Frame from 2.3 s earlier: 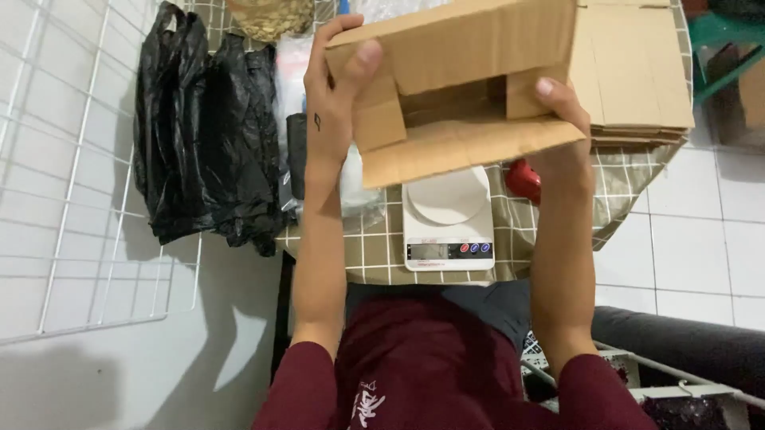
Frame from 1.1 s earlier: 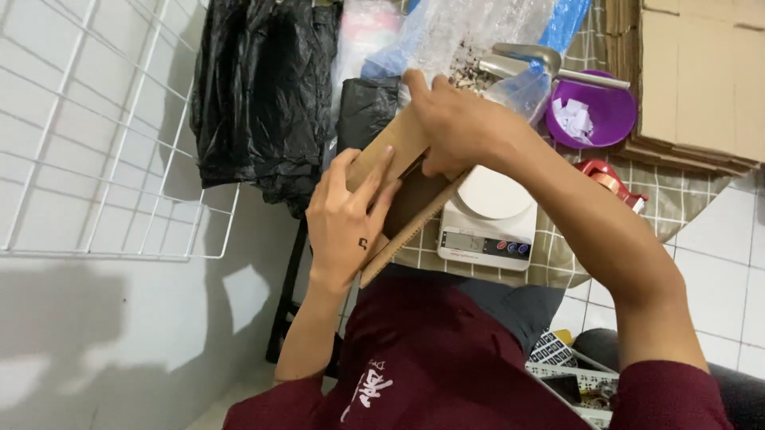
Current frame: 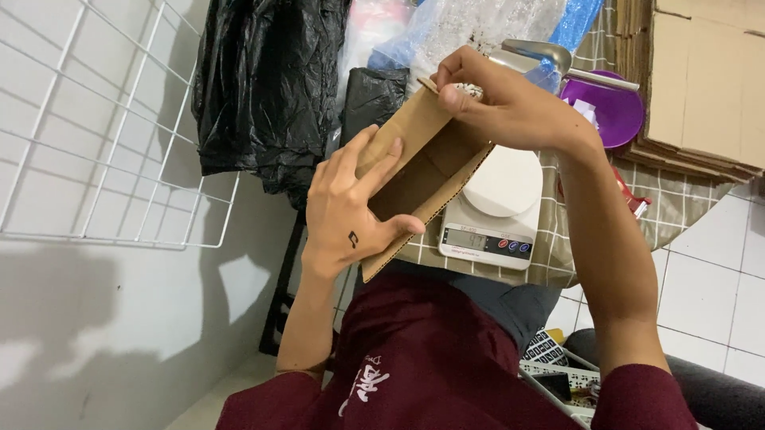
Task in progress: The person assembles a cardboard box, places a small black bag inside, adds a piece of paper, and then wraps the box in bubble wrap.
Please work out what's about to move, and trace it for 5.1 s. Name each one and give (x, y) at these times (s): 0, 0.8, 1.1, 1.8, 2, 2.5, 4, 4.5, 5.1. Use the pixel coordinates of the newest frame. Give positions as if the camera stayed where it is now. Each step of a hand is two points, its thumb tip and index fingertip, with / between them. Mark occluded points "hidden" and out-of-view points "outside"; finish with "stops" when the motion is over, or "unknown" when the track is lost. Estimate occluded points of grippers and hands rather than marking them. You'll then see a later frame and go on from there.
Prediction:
brown cardboard box: (421, 173) (403, 171) stops
left hand: (427, 229)/(403, 144) (385, 225)/(389, 190) (366, 251)/(361, 232) (354, 206)/(359, 213) (344, 216)/(344, 221) (346, 221)/(346, 225) (365, 218)/(336, 170) (372, 224)/(341, 177) (399, 208)/(371, 161)
right hand: (441, 91)/(441, 93) (438, 156)/(413, 130) (431, 168)/(398, 172) (372, 199)/(401, 168) (377, 201)/(398, 173) (373, 204)/(396, 177) (430, 183)/(449, 93) (433, 187)/(452, 97) (431, 192)/(434, 134)

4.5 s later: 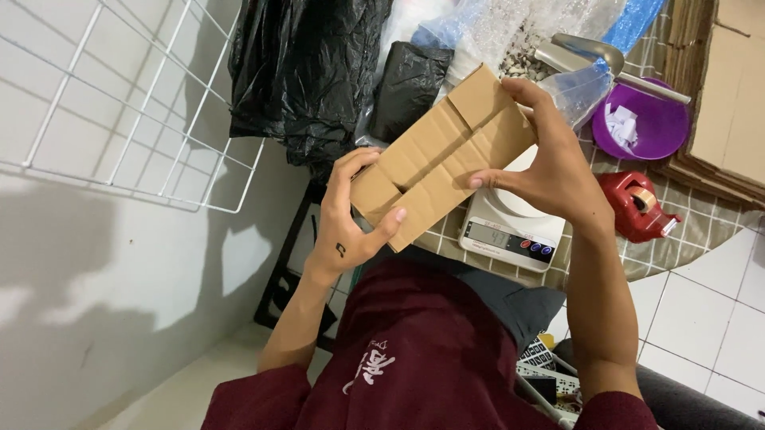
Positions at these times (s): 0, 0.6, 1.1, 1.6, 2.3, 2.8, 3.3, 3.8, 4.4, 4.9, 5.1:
left hand: (402, 208)/(377, 156) (432, 195)/(409, 143) (451, 143)/(441, 113) (451, 154)/(441, 93) (448, 144)/(463, 72) (447, 132)/(448, 75) (446, 128)/(444, 50) (451, 92)/(439, 90) (457, 79)/(441, 86) (441, 84)/(442, 98) (418, 93)/(419, 101)
right hand: (470, 178)/(503, 86) (466, 183)/(477, 122) (497, 138)/(482, 107) (486, 125)/(486, 93) (460, 137)/(483, 95) (479, 123)/(505, 147) (477, 127)/(484, 67) (499, 99)/(494, 79) (465, 153)/(489, 163) (488, 120)/(486, 109) (492, 126)/(480, 105)

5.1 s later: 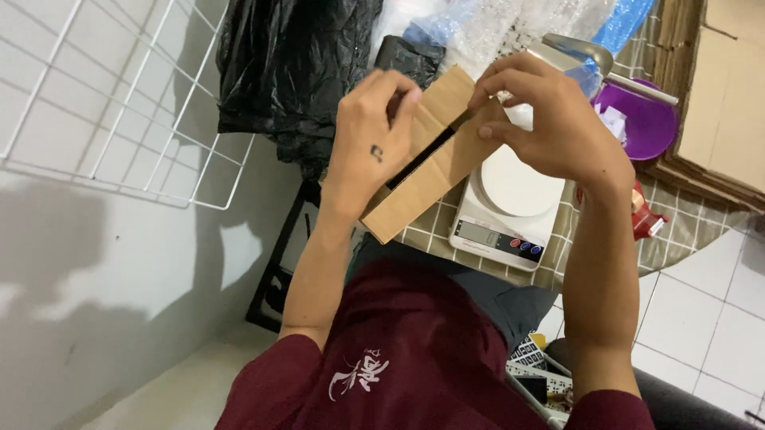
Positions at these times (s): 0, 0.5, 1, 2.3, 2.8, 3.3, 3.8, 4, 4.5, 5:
brown cardboard box: (424, 153) (425, 155) (426, 153) (416, 158) (421, 160) (435, 180) (451, 184) (431, 162) stops
left hand: (412, 93)/(413, 101) (405, 203)/(398, 152) (423, 233)/(398, 167) (422, 274)/(374, 145) (360, 185)/(357, 152) (420, 260)/(386, 177) (423, 276)/(390, 172) (415, 237)/(379, 162) (421, 217)/(428, 164) (436, 140)/(439, 113)
right hand: (486, 127)/(473, 106) (485, 132)/(470, 109) (479, 150)/(464, 111) (452, 169)/(431, 145) (465, 177)/(488, 108) (474, 160)/(506, 98) (498, 150)/(463, 116) (467, 129)/(453, 119) (447, 176)/(476, 112) (443, 173)/(474, 127)

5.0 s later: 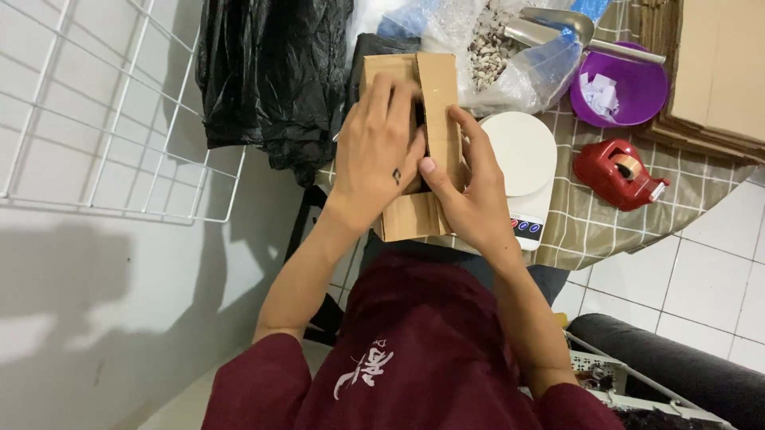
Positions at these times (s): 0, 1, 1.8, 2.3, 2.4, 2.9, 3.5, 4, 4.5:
brown cardboard box: (412, 146) (418, 142) (419, 145) (414, 153) (420, 150) (427, 70) (410, 124) (420, 153) (418, 157)
left hand: (416, 128)/(415, 100) (453, 44)/(429, 62) (456, 46)/(429, 90) (413, 114)/(366, 69) (416, 123)/(363, 58) (407, 116)/(383, 65) (422, 215)/(363, 204) (367, 210)/(345, 188) (347, 202)/(357, 176)
right hand: (426, 160)/(452, 110) (449, 152)/(464, 108) (438, 154)/(434, 134) (458, 148)/(459, 119) (467, 155)/(473, 116) (475, 134)/(491, 106) (479, 180)/(449, 176) (476, 218)/(485, 179) (476, 205)/(461, 174)

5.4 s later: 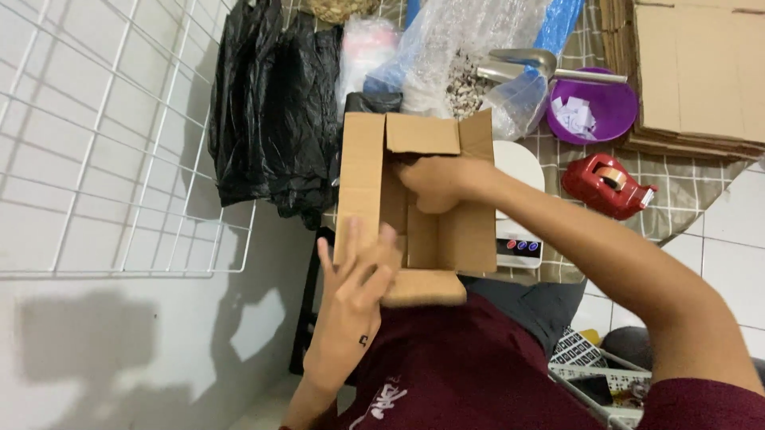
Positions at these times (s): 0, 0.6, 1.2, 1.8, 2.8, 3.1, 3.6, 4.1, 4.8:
brown cardboard box: (416, 205) (420, 215) (496, 251) (499, 262) (382, 179) (394, 170) (400, 165) (398, 169) (375, 165)
small black plastic packet: (372, 103) (372, 103) (372, 103) (359, 145) (420, 50) (385, 171) (392, 166) (387, 158) (398, 164)
left hand: (346, 293)/(405, 261) (403, 284)/(419, 278) (413, 323)/(419, 325) (409, 330)/(408, 338) (391, 251)/(403, 240) (410, 237)/(414, 237) (410, 239)/(412, 231) (413, 239)/(412, 233) (414, 255)/(422, 225)
right hand: (428, 194)/(423, 196) (390, 162)/(397, 185) (380, 142)/(342, 139) (386, 151)/(338, 133) (403, 18)/outside (376, 168)/(396, 188) (390, 170)/(414, 152) (391, 191)/(366, 162) (429, 154)/(421, 145)

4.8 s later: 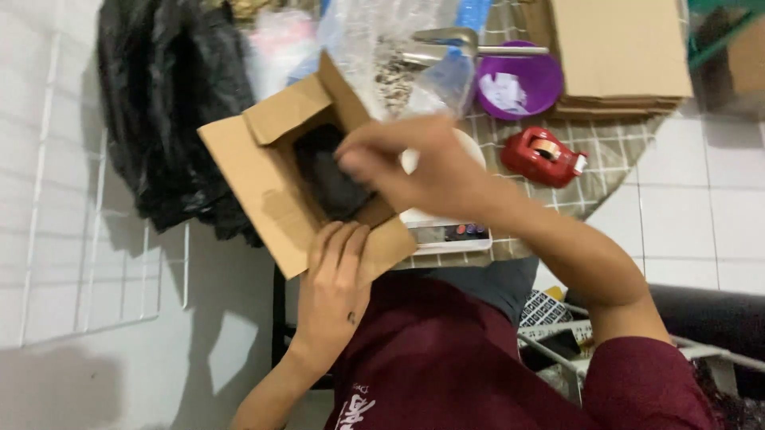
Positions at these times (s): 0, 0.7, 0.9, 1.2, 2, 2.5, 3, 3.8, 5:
small white paper slip: hidden hidden hidden hidden (489, 73) (384, 180) (324, 170) (314, 178) (314, 178)
left hand: (363, 264)/(365, 232) (448, 239)/(420, 185) (443, 236)/(420, 193) (444, 233)/(412, 204) (449, 264)/(422, 201) (379, 179)/(386, 178) (306, 232)/(297, 172) (343, 231)/(329, 213) (332, 156)/(306, 93)
right hand: (356, 159)/(346, 151) (522, 95)/(529, 98) (522, 74)/(517, 65) (523, 83)/(513, 79) (493, 75)/(491, 68) (394, 179)/(399, 175) (325, 164)/(324, 153) (370, 203)/(385, 113) (350, 211)/(342, 180)

